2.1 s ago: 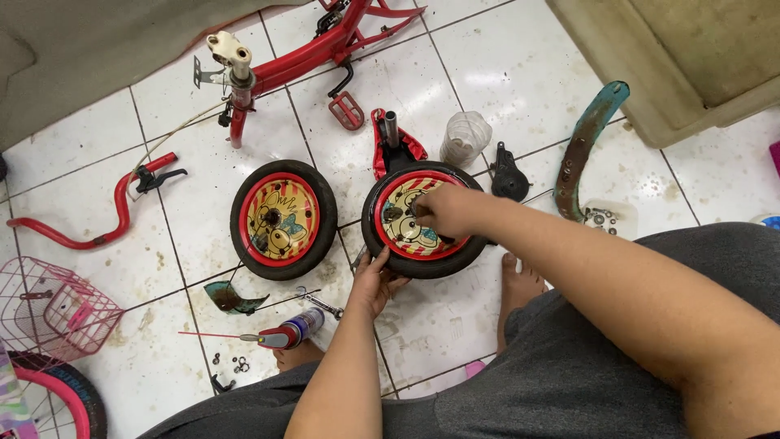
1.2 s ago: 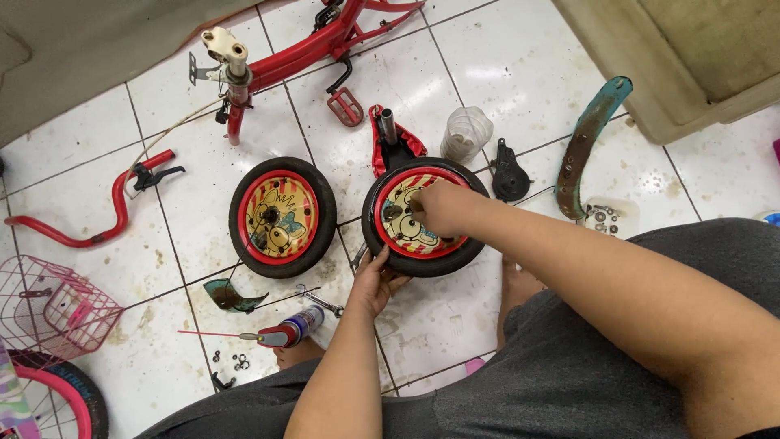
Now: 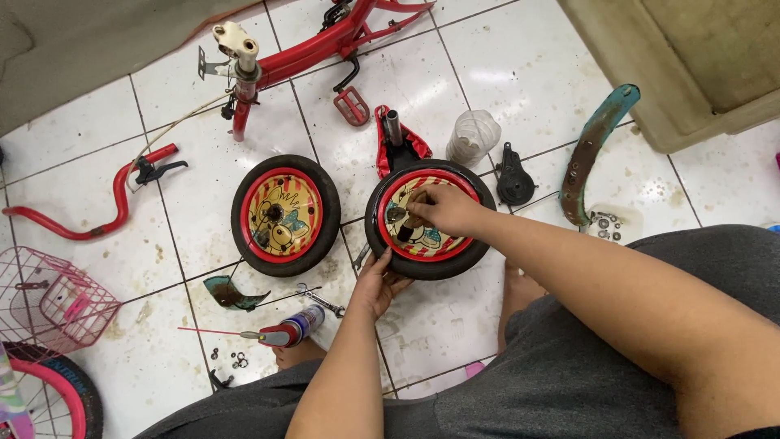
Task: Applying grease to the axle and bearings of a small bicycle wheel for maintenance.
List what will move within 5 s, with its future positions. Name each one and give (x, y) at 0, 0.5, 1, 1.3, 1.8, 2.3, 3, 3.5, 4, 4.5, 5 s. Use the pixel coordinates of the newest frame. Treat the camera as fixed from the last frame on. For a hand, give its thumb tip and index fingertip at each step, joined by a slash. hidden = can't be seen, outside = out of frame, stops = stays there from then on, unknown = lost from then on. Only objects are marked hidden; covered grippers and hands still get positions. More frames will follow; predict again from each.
small bicycle wheel with red rim and cartoon cover: (430, 219) (429, 219) (430, 219) (431, 220) (432, 219) (432, 218) (430, 220) (424, 223) (413, 228) (405, 229) (402, 229)
small wooden-handled brush: (413, 215) (408, 215) (401, 207) (397, 213) (403, 206) (415, 189) (438, 151) (499, 137) (489, 142) stops
black cloth: (498, 235) (498, 235) (498, 235) (498, 235) (498, 235) (498, 235) (498, 235) (498, 235) (498, 235) (476, 231) (477, 225)
left hand: (391, 247)/(383, 244) (389, 247)/(385, 244) (389, 248)/(385, 245) (390, 248)/(386, 245) (392, 246)/(388, 243) (393, 246)/(387, 243) (386, 246)/(384, 245) (381, 245)/(374, 249) (361, 242)/(357, 247) (349, 236)/(348, 240) (348, 234)/(345, 241)
right hand: (410, 205)/(409, 204) (411, 212)/(406, 210) (411, 212)/(401, 206) (401, 217)/(393, 213) (405, 206)/(400, 203) (415, 188)/(408, 184) (443, 149)/(442, 141) (500, 130)/(501, 129) (488, 147)/(493, 144) (472, 255)/(467, 220) (486, 208)/(495, 204)

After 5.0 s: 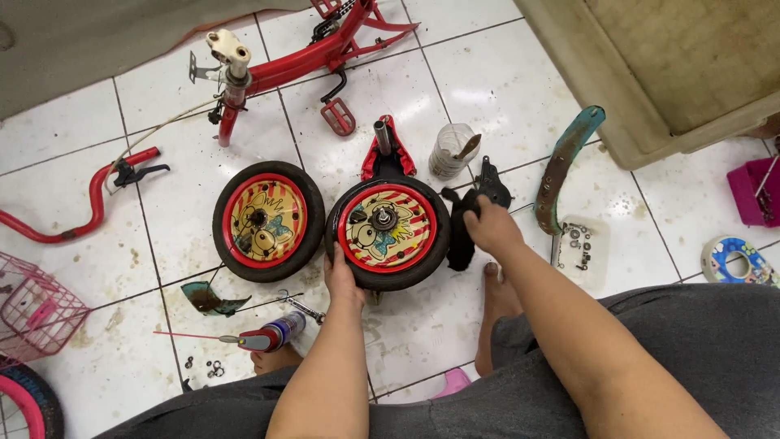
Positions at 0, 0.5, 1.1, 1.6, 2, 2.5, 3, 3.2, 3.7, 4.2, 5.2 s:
black cloth: (462, 229) (364, 214) (373, 213) (374, 213) (388, 218) (380, 218) (387, 215) (390, 218) (417, 205) (388, 214) (400, 242)
right hand: (470, 214)/(479, 210) (374, 223)/(381, 227) (395, 216)/(389, 208) (390, 220)/(395, 212) (394, 208)/(397, 206) (385, 241)/(392, 205) (389, 230)/(393, 211) (396, 233)/(394, 221) (414, 194)/(420, 183) (398, 239)/(397, 217) (390, 239)/(404, 221)

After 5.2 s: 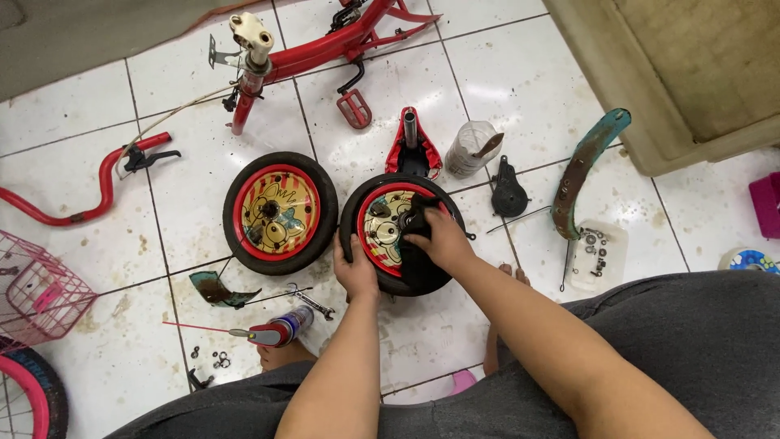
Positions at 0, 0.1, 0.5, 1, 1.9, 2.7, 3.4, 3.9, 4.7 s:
black cloth: (417, 240) (417, 240) (430, 239) (426, 205) (424, 172) (395, 214) (395, 209) (399, 217) (428, 211)
right hand: (405, 236)/(420, 218) (408, 237)/(418, 229) (441, 230)/(435, 215) (424, 229)/(421, 211) (425, 199)/(420, 189) (408, 237)/(403, 217) (406, 217)/(408, 211) (408, 227)/(411, 212) (433, 221)/(438, 216)

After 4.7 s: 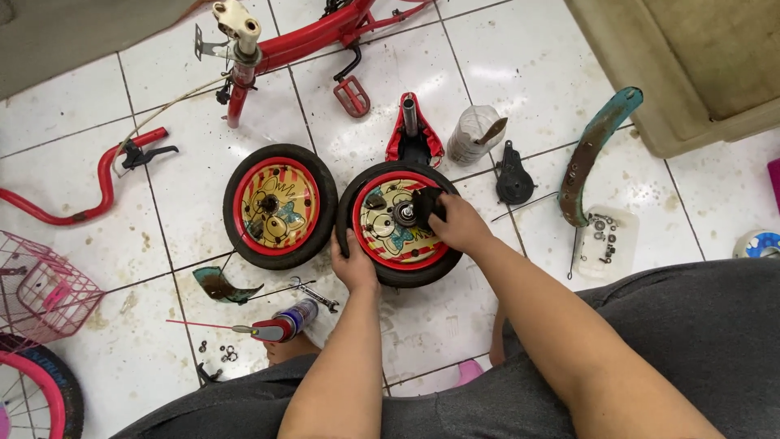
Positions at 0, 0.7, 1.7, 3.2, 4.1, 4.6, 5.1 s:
black cloth: (427, 206) (442, 210) (421, 179) (424, 176) (445, 243) (427, 248) (400, 260)
left hand: (350, 224)/(335, 223) (360, 225)/(336, 225) (368, 224)/(341, 220) (366, 223)/(341, 217) (360, 227)/(338, 226) stops
right hand: (432, 215)/(437, 210) (446, 244)/(447, 218) (443, 220)/(419, 194) (439, 212)/(427, 195) (443, 265)/(449, 251) (428, 279)/(430, 266) (417, 286)/(404, 266)

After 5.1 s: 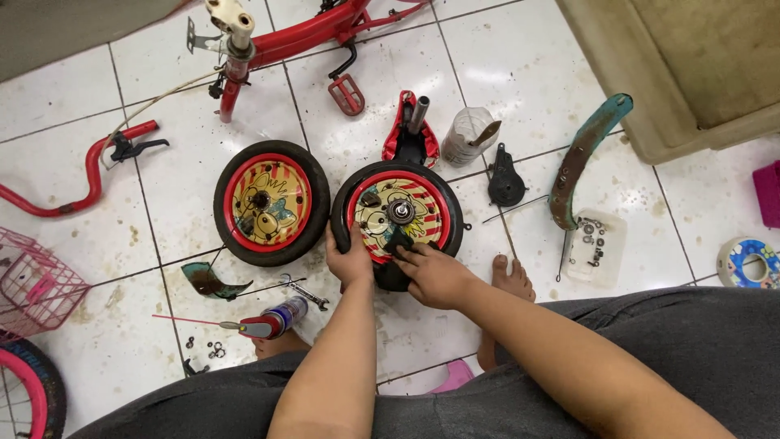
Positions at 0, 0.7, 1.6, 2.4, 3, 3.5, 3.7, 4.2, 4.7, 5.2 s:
black cloth: (397, 254) (394, 251) (421, 230) (397, 243) (400, 240) (427, 257) (444, 228) (439, 215) stops
right hand: (413, 280)/(401, 260) (410, 261)/(405, 243) (425, 239)/(433, 224) (415, 257)/(410, 249) (415, 253)/(413, 241) (420, 249)/(431, 251) (446, 224)/(452, 221) (443, 211)/(446, 206) stops

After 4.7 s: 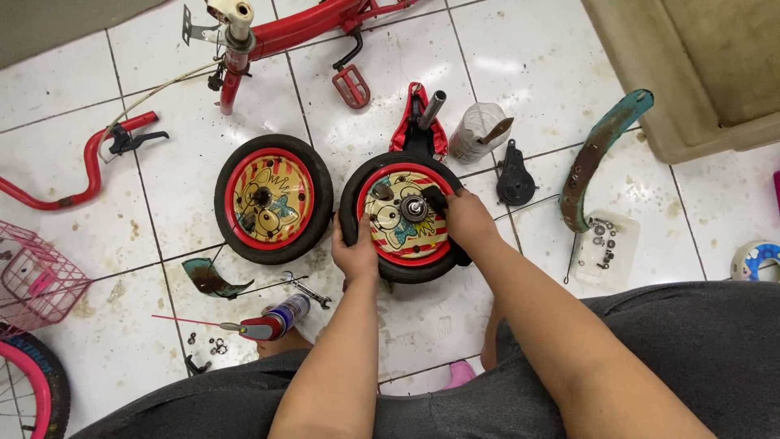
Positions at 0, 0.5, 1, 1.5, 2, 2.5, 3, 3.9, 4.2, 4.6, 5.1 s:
small bicycle wheel with red rim and cartoon cover: (403, 217) (402, 217) (406, 217) (408, 219) (409, 221) (406, 223) (411, 228) (411, 222) (408, 221) (407, 229) (410, 231)
black cloth: (440, 210) (439, 208) (427, 235) (388, 227) (386, 201) (371, 227) (369, 230) (361, 227) (370, 230) (342, 209) (368, 186)
left hand: (364, 209)/(338, 210) (364, 207)/(337, 206) (358, 208)/(339, 208) (360, 209)/(342, 205) (360, 214)/(343, 205) (353, 219)/(339, 212) (352, 225)/(341, 217) (342, 232)/(343, 226) (336, 229)/(340, 225) (353, 219)/(342, 218) (359, 217)/(345, 216)
right hand: (449, 213)/(451, 205) (446, 211)/(448, 207) (423, 249)/(429, 245) (387, 247)/(376, 221) (385, 233)/(375, 208) (375, 232)/(373, 217) (375, 237)/(379, 225) (366, 254)/(352, 233) (371, 253)/(355, 235) (365, 224)/(352, 202) (382, 190)/(383, 180)

